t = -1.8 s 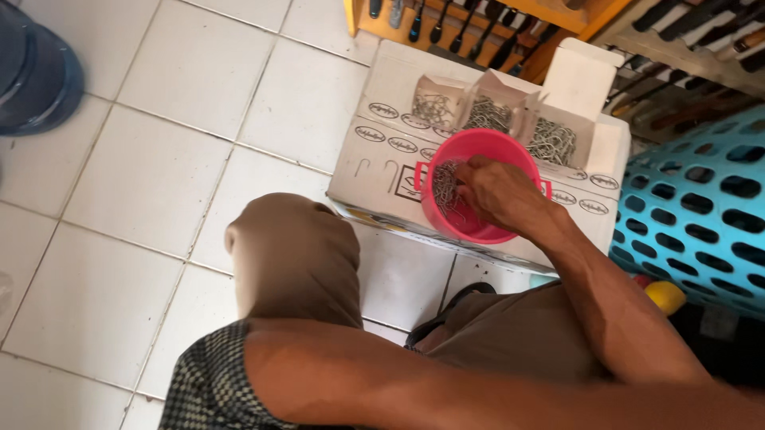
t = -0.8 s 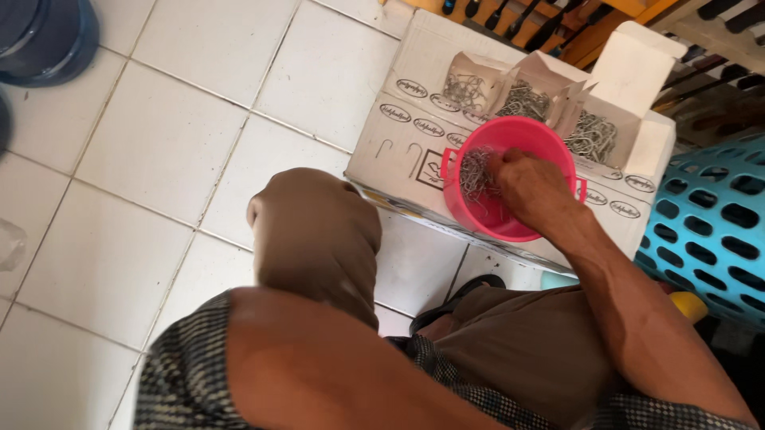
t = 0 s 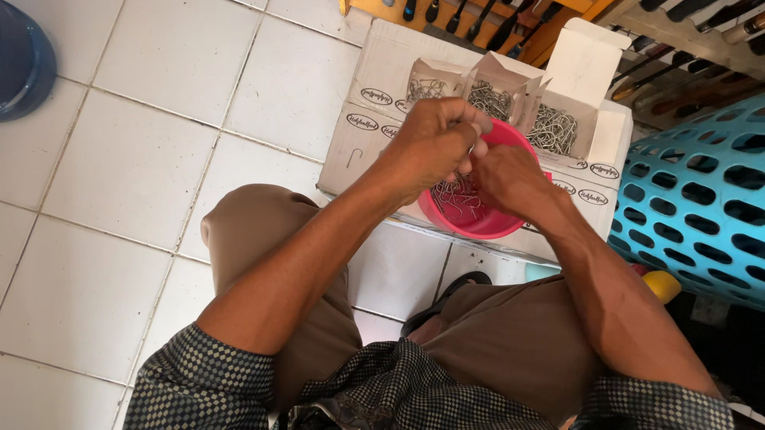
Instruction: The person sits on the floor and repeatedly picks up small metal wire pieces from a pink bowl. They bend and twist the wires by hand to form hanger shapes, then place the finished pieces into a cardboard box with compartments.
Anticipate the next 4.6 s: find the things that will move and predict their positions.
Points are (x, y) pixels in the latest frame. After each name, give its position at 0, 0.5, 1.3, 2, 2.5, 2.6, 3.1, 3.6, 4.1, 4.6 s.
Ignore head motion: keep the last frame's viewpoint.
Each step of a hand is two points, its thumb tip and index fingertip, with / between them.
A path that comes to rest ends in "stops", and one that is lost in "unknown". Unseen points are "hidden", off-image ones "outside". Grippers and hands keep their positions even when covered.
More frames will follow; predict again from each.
large silver wire hook: (473, 146) (476, 154) (469, 175) (472, 168) (462, 142) (459, 139) (455, 139) (454, 137) (453, 142) (457, 145)
silver wire hook: hidden (490, 170) (477, 178) (481, 174) (550, 112) (541, 109) hidden hidden hidden hidden
left hand: (472, 131)/(487, 128) (470, 148)/(483, 148) (469, 163)/(483, 155) (469, 178)/(491, 158) (452, 148)/(469, 129) (449, 141)/(468, 125) (446, 140)/(465, 127) (451, 135)/(466, 125) (451, 137)/(464, 127) (452, 141)/(466, 133)
right hand: (471, 175)/(484, 183) (510, 165)/(498, 166) (485, 173)/(479, 161) (486, 168)/(481, 155) (546, 119)/(542, 109) (545, 114)/(541, 106) (522, 100)/(520, 91) (476, 183)/(468, 176) (468, 174)/(478, 177) (492, 180)/(486, 181)

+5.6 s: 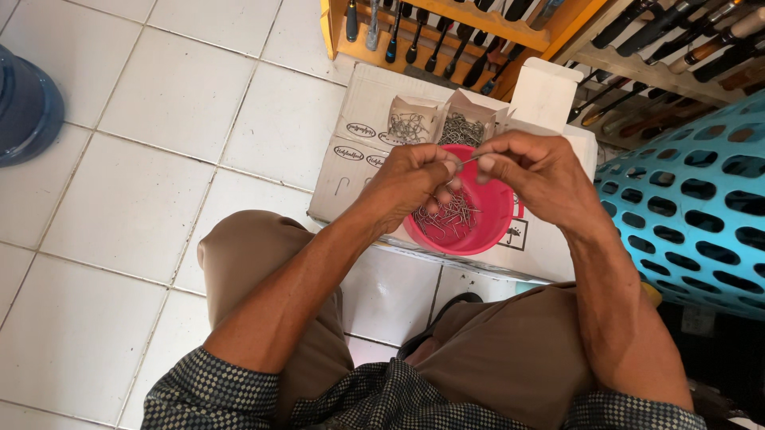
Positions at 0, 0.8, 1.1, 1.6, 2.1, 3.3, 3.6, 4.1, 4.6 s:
large silver wire hook: (452, 170) (436, 169) (437, 169) (438, 168) (440, 169) (429, 156) (425, 155) (419, 151) (426, 155)
silver wire hook: (470, 159) (445, 171) (444, 172) (444, 170) (447, 170) (499, 131) hidden hidden hidden
left hand: (452, 169)/(462, 166) (425, 125)/(451, 150) (423, 126)/(449, 151) (434, 146)/(451, 150) (434, 159)/(452, 153) (427, 157)/(434, 145) (423, 152)/(431, 143) (417, 149)/(427, 142) (422, 153)/(432, 148)
right hand: (482, 159)/(475, 152) (452, 165)/(451, 156) (451, 165)/(451, 158) (449, 165)/(448, 159) (456, 168)/(448, 164) (507, 132)/(505, 128) (499, 128)/(496, 120) (449, 184)/(446, 180) (439, 204)/(448, 212)

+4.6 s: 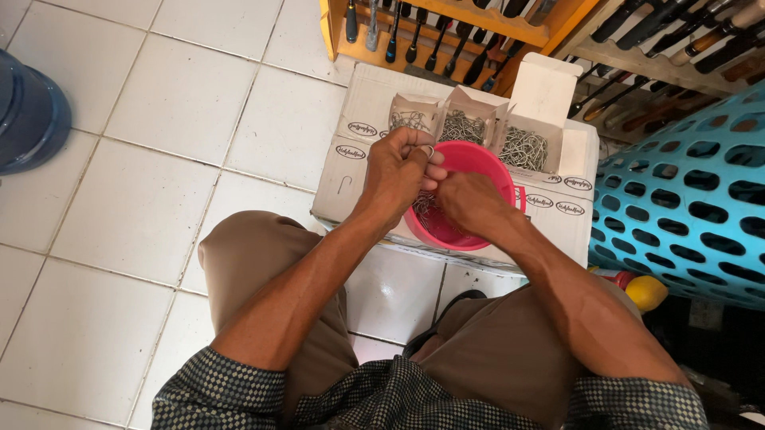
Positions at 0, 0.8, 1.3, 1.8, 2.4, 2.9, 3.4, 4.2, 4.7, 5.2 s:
large silver wire hook: (427, 152) (427, 152) (441, 162) (452, 177) (458, 172) (456, 174) (452, 187) (451, 176) (447, 158) (443, 157)
silver wire hook: hidden (464, 186) (476, 175) (474, 174) (472, 174) (471, 168) (461, 179) (463, 168) (463, 161) (452, 162)
left hand: (422, 151)/(432, 146) (426, 151)/(436, 145) (442, 155)/(448, 149) (460, 181)/(465, 171) (463, 175)/(466, 164) (459, 175)/(468, 166) (448, 175)/(462, 168) (446, 178)/(463, 168) (438, 163)/(454, 142) (433, 161)/(450, 139)
right hand: (441, 201)/(450, 209) (477, 180)/(464, 182) (486, 167)/(481, 155) (489, 171)/(483, 164) (480, 167)/(473, 155) (477, 164)/(467, 152) (472, 175)/(461, 168) (472, 158)/(463, 155) (477, 155)/(469, 145) (467, 158)/(461, 149)

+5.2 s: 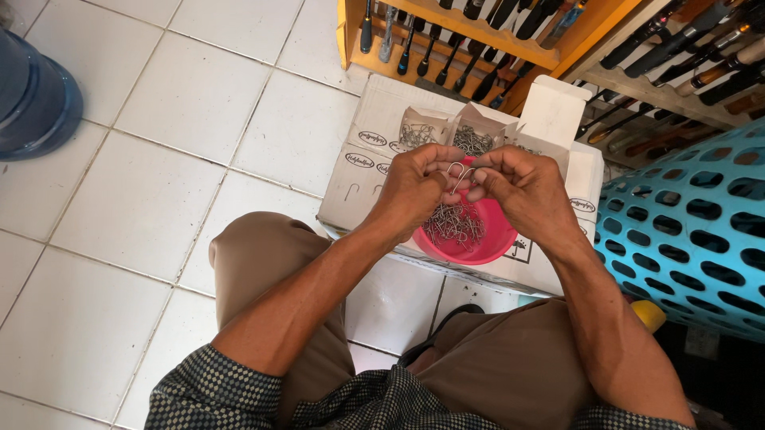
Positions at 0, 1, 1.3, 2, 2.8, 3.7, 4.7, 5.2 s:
large silver wire hook: (453, 171) (440, 158) (440, 154) (450, 168) (472, 176) (451, 186) (438, 174) (434, 166)
silver wire hook: (463, 177) (514, 137) hidden hidden hidden hidden hidden hidden
silver wire hook: hidden hidden hidden hidden (485, 185) (465, 186) (522, 143) (510, 131)
left hand: (443, 174)/(461, 154) (427, 162)/(442, 146) (427, 157)/(442, 142) (444, 171)/(455, 157) (482, 181)/(475, 174) (449, 149)/(464, 169) (442, 178)/(452, 166) (435, 166)/(447, 161)
right hand: (477, 174)/(472, 164) (516, 142)/(512, 135) (491, 167)/(478, 160) (443, 221)/(455, 228) (486, 197)/(477, 162) (482, 184)/(467, 178) (537, 147)/(529, 142) (513, 141)/(510, 131)

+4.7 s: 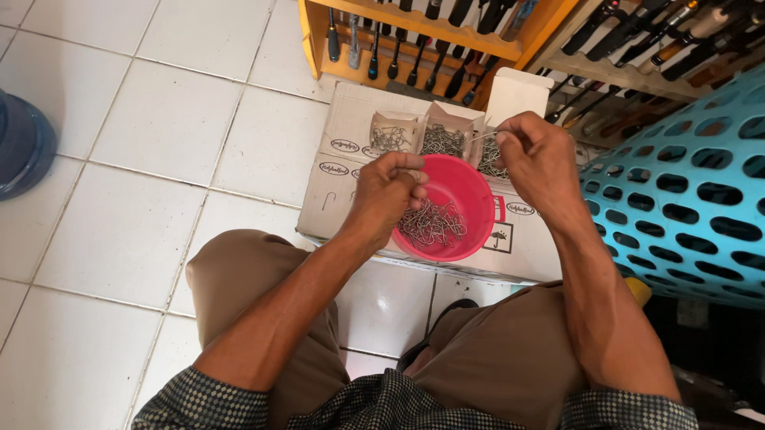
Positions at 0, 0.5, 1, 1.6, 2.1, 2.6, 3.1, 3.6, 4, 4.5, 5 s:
left hand: (412, 178)/(420, 165) (403, 167)/(414, 161) (401, 159)/(410, 154) (406, 160)/(417, 158) (409, 162)/(418, 161) (420, 173)/(427, 170) (435, 198)/(440, 195) (444, 201)/(439, 201) (434, 200)/(431, 206) (427, 191)/(425, 202) (430, 187)/(432, 200)
right hand: (499, 139)/(491, 134) (479, 134)/(476, 125) (427, 224)/(410, 212) (438, 219)/(430, 212) (454, 209)/(437, 205) (467, 183)/(448, 184) (476, 172)/(458, 170) (475, 172)/(460, 167) (473, 176)/(459, 176) (458, 189)/(444, 193) (465, 184)/(448, 173)

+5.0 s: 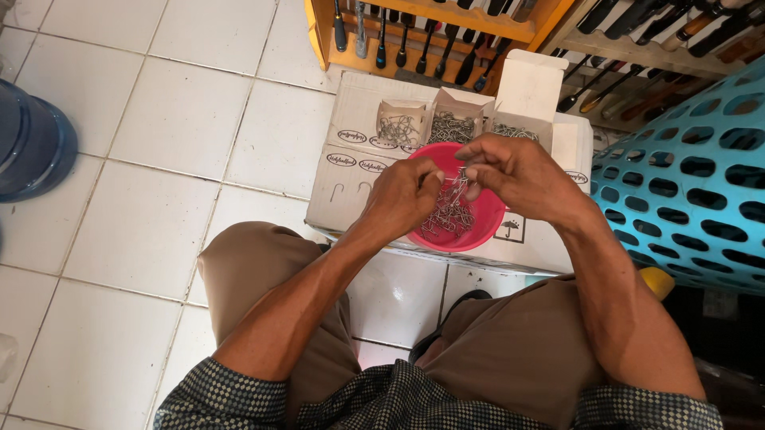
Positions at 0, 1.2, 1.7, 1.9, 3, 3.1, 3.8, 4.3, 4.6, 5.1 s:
large silver wire hook: hidden hidden hidden (424, 183) (415, 155) (413, 154) (404, 155) (398, 154) (399, 150) (402, 149)
silver wire hook: (460, 178) (459, 168) (463, 166) (442, 182) (488, 119) hidden hidden hidden hidden hidden
left hand: (436, 176)/(439, 190) (444, 182)/(453, 188) (427, 168)/(436, 173) (424, 142)/(442, 163) (417, 155)/(427, 150) (414, 155)/(424, 150) (399, 159)/(413, 137) (396, 156)/(411, 137) (395, 147)/(412, 141) (400, 149)/(417, 144)
right hand: (472, 173)/(455, 161) (470, 167)/(469, 174) (476, 164)/(468, 166) (459, 182)/(451, 183) (493, 119)/(490, 120) (487, 114)/(486, 117) (438, 225)/(431, 200) (449, 192)/(442, 195) (454, 193)/(447, 200) (438, 214)/(446, 207)

